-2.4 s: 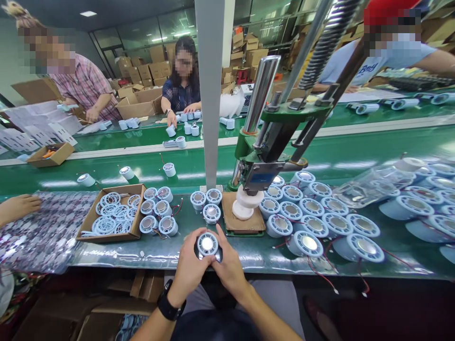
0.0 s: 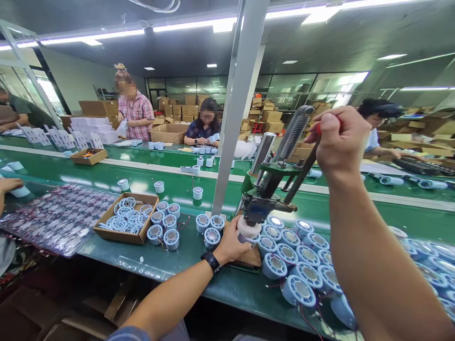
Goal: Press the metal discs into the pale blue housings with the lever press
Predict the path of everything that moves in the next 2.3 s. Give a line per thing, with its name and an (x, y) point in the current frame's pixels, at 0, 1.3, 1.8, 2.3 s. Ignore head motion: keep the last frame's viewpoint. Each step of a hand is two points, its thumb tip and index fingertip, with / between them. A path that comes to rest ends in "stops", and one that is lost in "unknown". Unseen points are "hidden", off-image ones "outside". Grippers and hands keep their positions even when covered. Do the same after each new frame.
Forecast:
pale blue housing with metal disc: (246, 238) (198, 233) stops
press lever with red knob: (307, 166) (320, 153) stops
pale blue housing with wires: (198, 193) (189, 191) (233, 276) (237, 278)
left hand: (251, 247)/(245, 218) (131, 212)/(133, 212) (194, 263)/(205, 265) (202, 277)/(209, 254)
right hand: (324, 117)/(310, 123) (188, 197)/(186, 187) (240, 294)/(224, 282) (235, 278)/(243, 264)

